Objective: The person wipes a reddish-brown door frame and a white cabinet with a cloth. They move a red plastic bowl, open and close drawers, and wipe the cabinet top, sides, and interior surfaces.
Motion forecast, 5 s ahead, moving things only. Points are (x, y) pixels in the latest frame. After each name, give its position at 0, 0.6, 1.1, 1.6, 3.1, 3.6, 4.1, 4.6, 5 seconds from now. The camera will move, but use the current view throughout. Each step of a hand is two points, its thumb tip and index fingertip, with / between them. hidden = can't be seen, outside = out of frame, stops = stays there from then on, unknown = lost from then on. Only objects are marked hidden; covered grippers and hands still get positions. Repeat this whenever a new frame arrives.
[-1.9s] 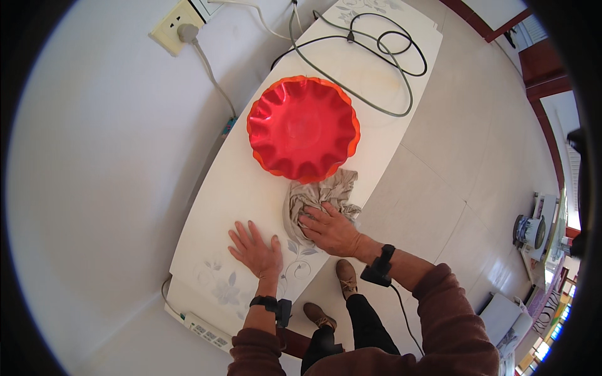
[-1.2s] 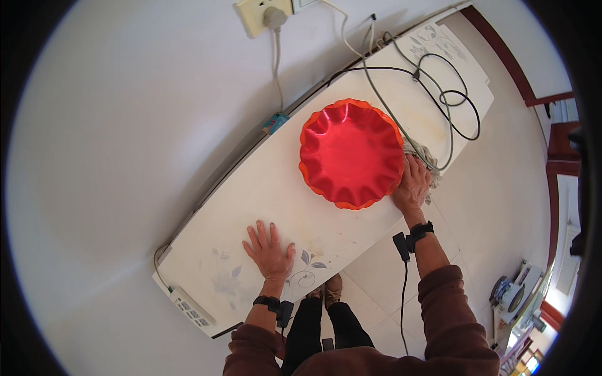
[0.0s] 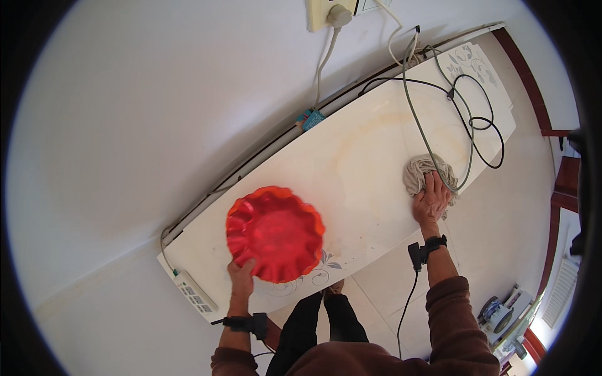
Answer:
red scalloped plastic bowl: (275, 234) (236, 258) stops
grey-beige cleaning cloth: (429, 180) (432, 178) (433, 170) (390, 162) (329, 188) (325, 178) (280, 273) stops
black-fronted drawer: hidden hidden (228, 321) (228, 321) (228, 321) (228, 321) (228, 321) (249, 313) (262, 319)
left hand: (253, 259)/(251, 251) (221, 280)/(222, 270) (247, 280)/(228, 276) (279, 283)/(250, 264) (272, 272)/(235, 271) (355, 286)/(337, 286) (308, 291)/(301, 289) (257, 288)/(258, 286) (270, 302)/(271, 302)
right hand: (424, 190)/(427, 174) (428, 192)/(431, 173) (434, 181)/(437, 164) (366, 168)/(377, 149) (314, 208)/(316, 184) (310, 194)/(309, 169) (291, 280)/(273, 273) stops

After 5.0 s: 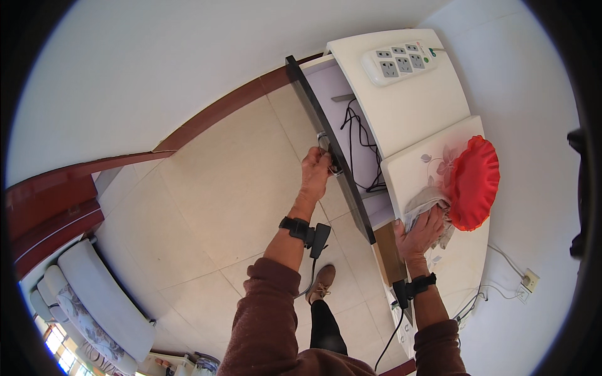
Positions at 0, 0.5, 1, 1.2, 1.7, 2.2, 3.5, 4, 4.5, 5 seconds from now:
red scalloped plastic bowl: (473, 183) (473, 183) (473, 183) (471, 184) (472, 180) (464, 162) (475, 178) stops
grey-beige cleaning cloth: (428, 213) (427, 212) (439, 232) (439, 234) (441, 236) (441, 228) (428, 215) (425, 216) (430, 217) (434, 217)
black-fronted drawer: (331, 150) (316, 161) (311, 159) (311, 159) (311, 159) (311, 159) (348, 143) (356, 118) (359, 131) (359, 131)
left hand: (328, 154)/(328, 156) (301, 162)/(301, 158) (457, 187)/(444, 171) (453, 187)/(442, 170) (445, 183)/(437, 165) (443, 174)/(430, 162) (352, 145)/(330, 133) (363, 141)/(343, 127) (341, 138)/(351, 137) (341, 147)/(343, 149)
right hand: (399, 218)/(427, 204) (394, 220)/(422, 206) (401, 215)/(421, 203) (403, 215)/(419, 205) (403, 215)/(420, 204) (394, 217)/(420, 205) (394, 221)/(419, 212) (391, 224)/(414, 214) (399, 226)/(426, 217) (407, 231)/(436, 217)

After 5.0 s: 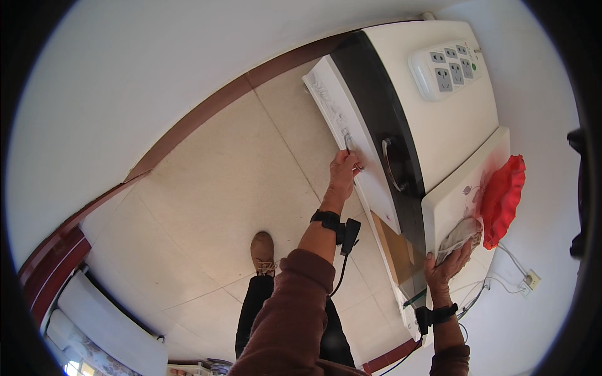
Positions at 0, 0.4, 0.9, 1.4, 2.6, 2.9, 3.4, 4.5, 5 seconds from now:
red scalloped plastic bowl: (503, 201) (503, 201) (503, 201) (503, 201) (350, 238) (354, 205) (362, 176) (382, 173) (382, 173)
white-fronted drawer: (354, 146) (322, 159) (292, 174) (300, 186) (300, 186) (300, 186) (300, 186) (300, 185) (333, 170)
left hand: (352, 152)/(354, 154) (322, 167)/(324, 173) (292, 182)/(294, 184) (339, 185)/(337, 172) (268, 253)/(268, 234) (288, 210)/(282, 202) (331, 196)/(321, 185) (316, 204)/(297, 192) (348, 187)/(324, 178)
right hand: (430, 252)/(461, 239) (432, 250)/(462, 239) (426, 250)/(456, 238) (417, 249)/(444, 237) (421, 247)/(442, 236) (421, 247)/(443, 237) stops

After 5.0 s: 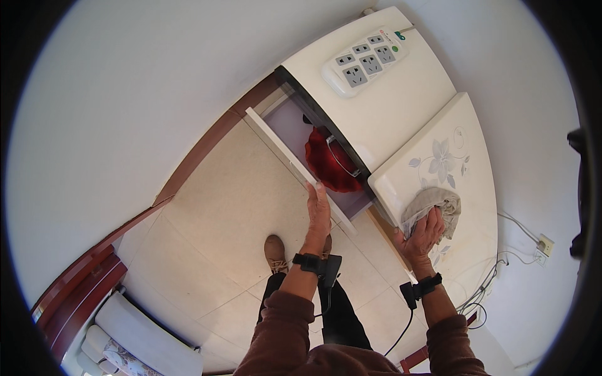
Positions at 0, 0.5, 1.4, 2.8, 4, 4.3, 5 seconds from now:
grey-beige cleaning cloth: (431, 212) (431, 212) (438, 213) (471, 241) (472, 276) (493, 280) (493, 280)
white-fronted drawer: (301, 171) (323, 148) hidden hidden hidden hidden hidden
bunch of black and grey cables: (480, 299) (480, 299) (480, 299) (480, 299) (480, 299) (480, 299) (459, 289)
left hand: (318, 183)/(308, 181) (335, 162)/(337, 161) (415, 167)/(414, 142) (379, 144)/(371, 118) (465, 182)/(465, 161) stops
right hand: (397, 227)/(422, 213) (398, 226)/(423, 211) (386, 229)/(405, 215) (439, 234)/(450, 225) (445, 271)/(454, 267) (458, 296)/(470, 288) (440, 300)/(443, 310)

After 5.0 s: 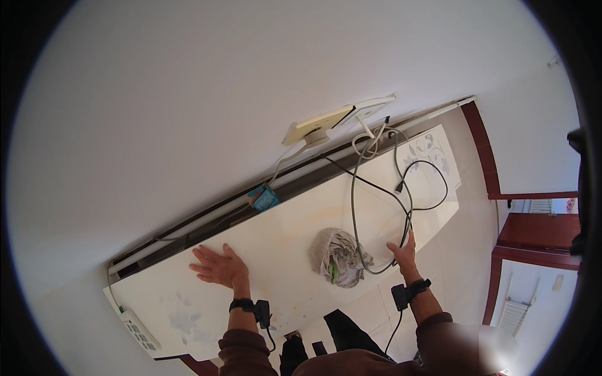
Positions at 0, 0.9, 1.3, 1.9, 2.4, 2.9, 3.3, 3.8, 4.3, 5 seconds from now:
grey-beige cleaning cloth: (340, 257) (340, 257) (340, 257) (340, 257) (340, 257) (340, 257) (340, 257) (353, 249) (350, 246) (394, 242)
bunch of black and grey cables: (393, 202) (390, 204) (359, 200) (289, 180) (289, 183) (300, 180) (300, 179) (303, 167) stops
right hand: (387, 244)/(410, 230) (395, 238)/(397, 236) (372, 219)/(373, 216) (231, 209)/(246, 216) (255, 217)/(258, 206) (288, 219)/(282, 202) (306, 192)/(309, 179) (338, 266)/(332, 253) (337, 266)/(339, 251) (379, 258)/(388, 245)

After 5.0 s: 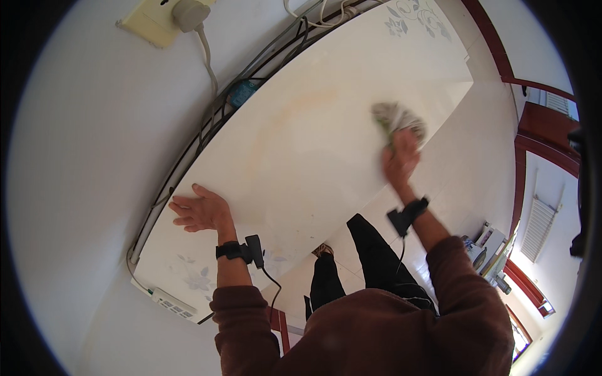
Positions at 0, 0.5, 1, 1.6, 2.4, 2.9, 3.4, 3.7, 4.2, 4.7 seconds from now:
grey-beige cleaning cloth: (399, 127) (374, 157) (320, 103) (420, 38) (441, 35) (455, 19) (473, 33) (480, 74) (479, 62) (430, 154)
left hand: (194, 185)/(177, 197) (191, 187)/(172, 199) (192, 190)/(173, 203) (190, 199)/(172, 207) (335, 70)/(326, 47) (327, 55)/(313, 40) (316, 55)/(302, 42) (319, 52)/(305, 39) (318, 48)/(303, 37) (305, 43)/(289, 33)
right hand: (387, 149)/(394, 132) (377, 170)/(369, 163) (297, 148)/(290, 136) (402, 71)/(407, 56) (396, 79)/(401, 63) (394, 68)/(396, 51) (435, 59)/(441, 47) (423, 121)/(429, 103) (456, 79)/(464, 74) (374, 172)/(375, 168)

